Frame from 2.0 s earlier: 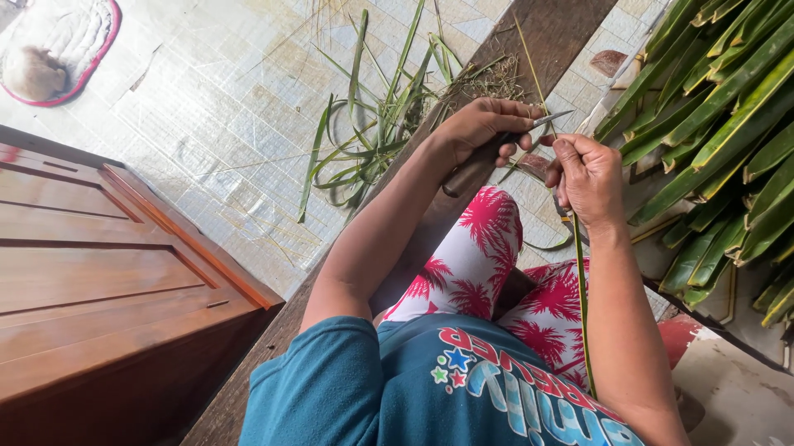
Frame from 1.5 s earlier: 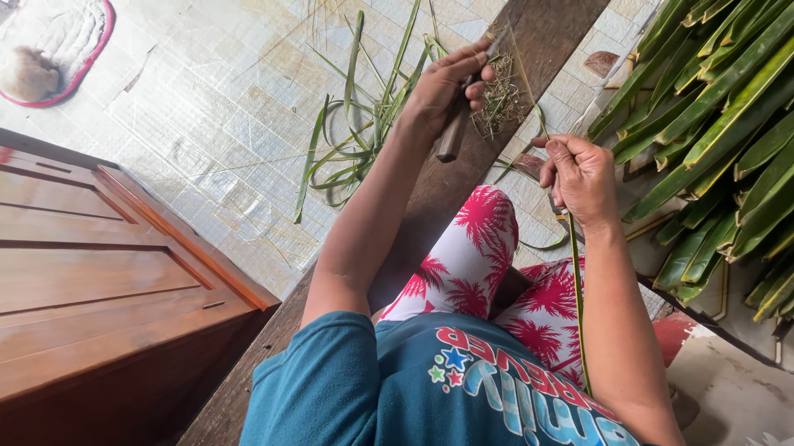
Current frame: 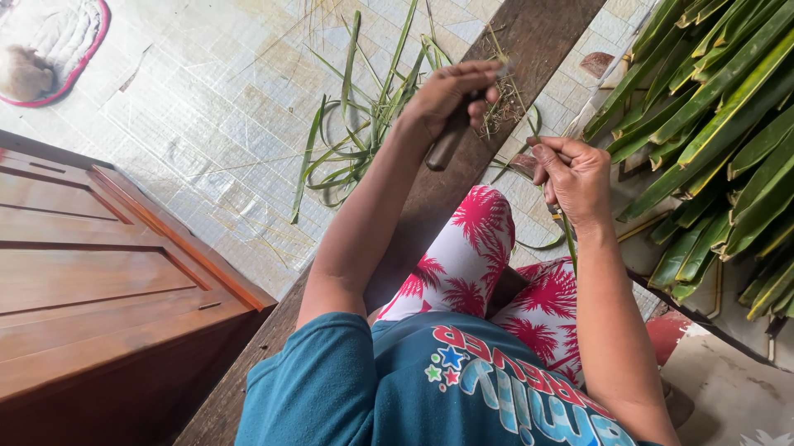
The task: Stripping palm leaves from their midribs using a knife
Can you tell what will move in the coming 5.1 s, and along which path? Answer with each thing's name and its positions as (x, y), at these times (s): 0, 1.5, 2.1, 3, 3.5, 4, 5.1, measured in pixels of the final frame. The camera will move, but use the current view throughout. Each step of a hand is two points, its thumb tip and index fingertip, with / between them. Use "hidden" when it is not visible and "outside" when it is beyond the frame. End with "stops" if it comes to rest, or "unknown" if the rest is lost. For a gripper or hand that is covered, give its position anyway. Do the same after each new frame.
wooden-handled knife: (468, 109) (477, 125) (493, 145) (492, 144) (485, 138) (471, 131) (489, 144)
left hand: (488, 73)/(502, 65) (499, 98)/(508, 87) (516, 121)/(523, 114) (515, 118)/(521, 110) (508, 115)/(515, 113) (495, 103)/(508, 95) (514, 120)/(523, 112)

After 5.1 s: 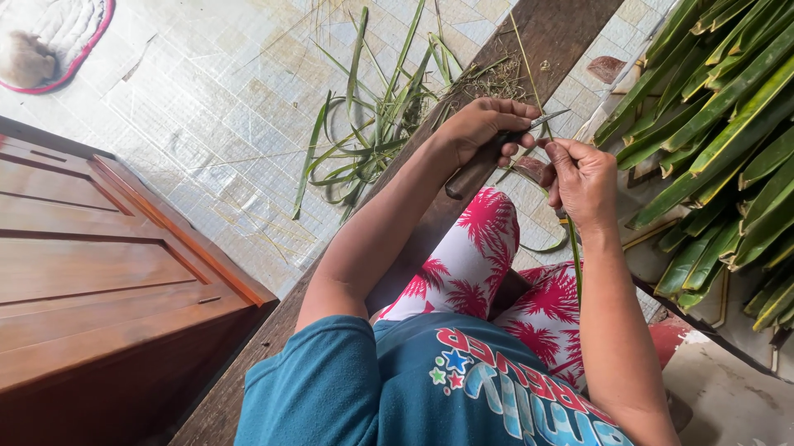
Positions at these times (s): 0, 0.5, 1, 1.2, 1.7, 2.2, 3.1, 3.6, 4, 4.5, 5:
wooden-handled knife: (499, 145) (493, 131) (488, 126) (472, 104) (494, 137) (476, 123) (481, 130) (490, 134) (461, 101) (495, 139) (463, 115)
left hand: (526, 122)/(534, 114) (515, 105)/(524, 96) (514, 95)/(523, 92) (484, 67)/(495, 59) (518, 116)/(529, 107) (502, 86)/(510, 77) (511, 99)/(522, 99) (516, 111)/(525, 110) (478, 65)/(488, 61) (521, 117)/(530, 108) (488, 80)/(496, 70)
right hand: (552, 147)/(543, 144) (548, 147)/(538, 149) (543, 153)/(531, 152) (540, 154)/(530, 155) (553, 146)/(540, 152) (553, 150)/(540, 153) (546, 150)/(538, 146) (541, 150)/(534, 150) (539, 156)/(532, 152) (541, 146)/(545, 140) (535, 149)/(541, 145)

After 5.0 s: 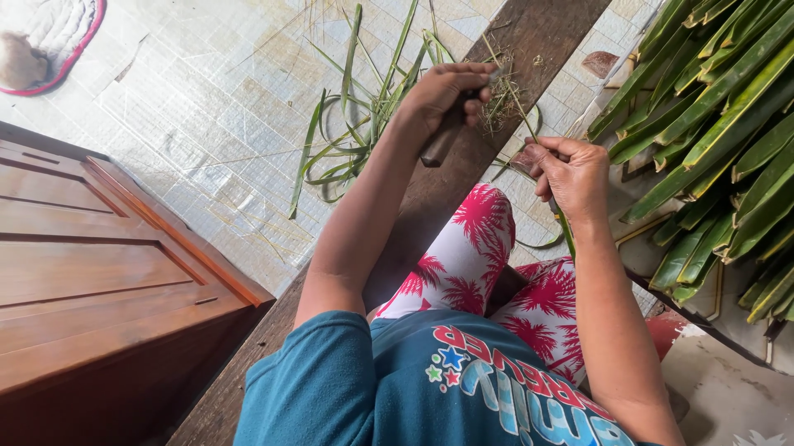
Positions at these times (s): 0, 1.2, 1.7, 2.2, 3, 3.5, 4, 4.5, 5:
wooden-handled knife: (457, 113) (461, 101) (486, 136) (464, 113) (458, 103) (478, 126) (469, 116) (482, 127) (494, 140)
left hand: (482, 78)/(489, 68) (473, 63)/(482, 58) (510, 112)/(519, 104) (487, 74)/(496, 63) (480, 65)/(491, 57) (505, 99)/(515, 96) (493, 79)/(506, 71) (504, 103)/(514, 94) (518, 116)/(524, 109)

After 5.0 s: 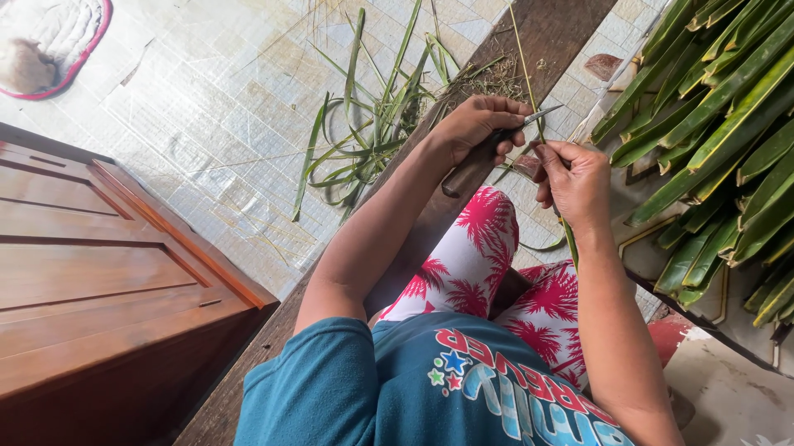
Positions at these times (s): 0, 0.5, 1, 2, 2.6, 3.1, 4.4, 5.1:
wooden-handled knife: (495, 142) (496, 146) (474, 116) (489, 140) (492, 146) (482, 134) (484, 140) (464, 111)
left hand: (519, 118)/(525, 111) (519, 124)/(526, 118) (490, 77)/(503, 70) (512, 114)/(522, 108) (513, 124)/(524, 116) (500, 102)/(509, 92) (505, 113)/(514, 109) (476, 75)/(489, 70)

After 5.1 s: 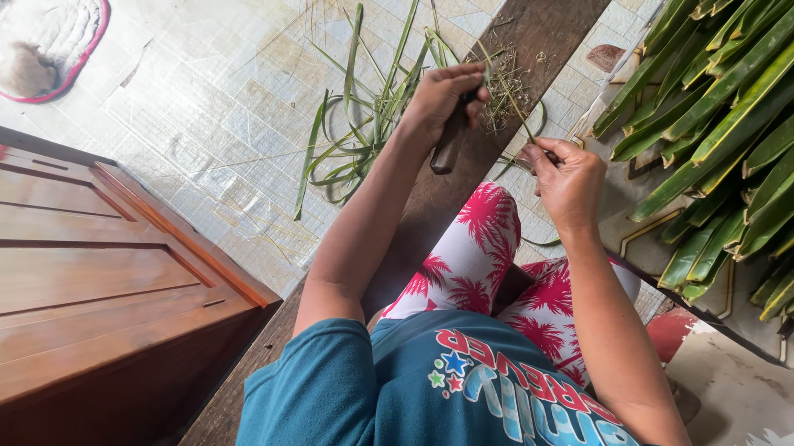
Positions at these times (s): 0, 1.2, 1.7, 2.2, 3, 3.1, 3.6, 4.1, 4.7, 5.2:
wooden-handled knife: (463, 109) (487, 143) (471, 128) (479, 134) (487, 137) (479, 131) (494, 144) (494, 143) (490, 138) (488, 140)
left hand: (475, 72)/(487, 67) (511, 120)/(522, 111) (493, 91)/(507, 84) (505, 104)/(516, 100) (508, 111)/(517, 104) (500, 103)/(510, 94) (515, 122)/(523, 112) (514, 121)/(522, 114) (510, 118)/(518, 113) (508, 118)/(517, 110)
right hand: (528, 151)/(533, 143) (545, 138)/(539, 145) (544, 142)/(534, 147) (542, 146)/(533, 153) (545, 142)/(537, 151) (540, 146)/(534, 151) (544, 142)/(538, 147) (543, 139)/(536, 143) (538, 139)/(529, 133) (535, 138)/(525, 132)

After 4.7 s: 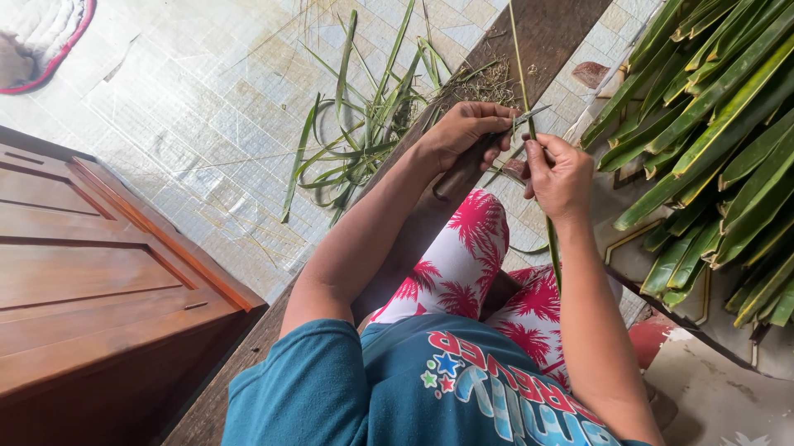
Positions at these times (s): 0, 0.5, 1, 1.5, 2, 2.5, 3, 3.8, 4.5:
wooden-handled knife: (485, 142) (483, 144) (483, 143) (482, 143) (477, 143) (457, 121) (480, 146) (472, 136) (476, 143)
left hand: (505, 123)/(513, 118) (503, 123)/(512, 116) (503, 123)/(512, 114) (503, 122)/(512, 113) (499, 123)/(508, 116) (474, 80)/(484, 71) (504, 126)/(514, 118) (491, 110)/(500, 105) (498, 122)/(509, 115)
right hand: (532, 144)/(524, 139) (529, 143)/(520, 137) (530, 142)/(521, 134) (528, 141)/(520, 133) (525, 144)/(516, 138) (517, 152)/(514, 140) (529, 143)/(520, 141) (523, 148)/(515, 145) (520, 150)/(522, 133)

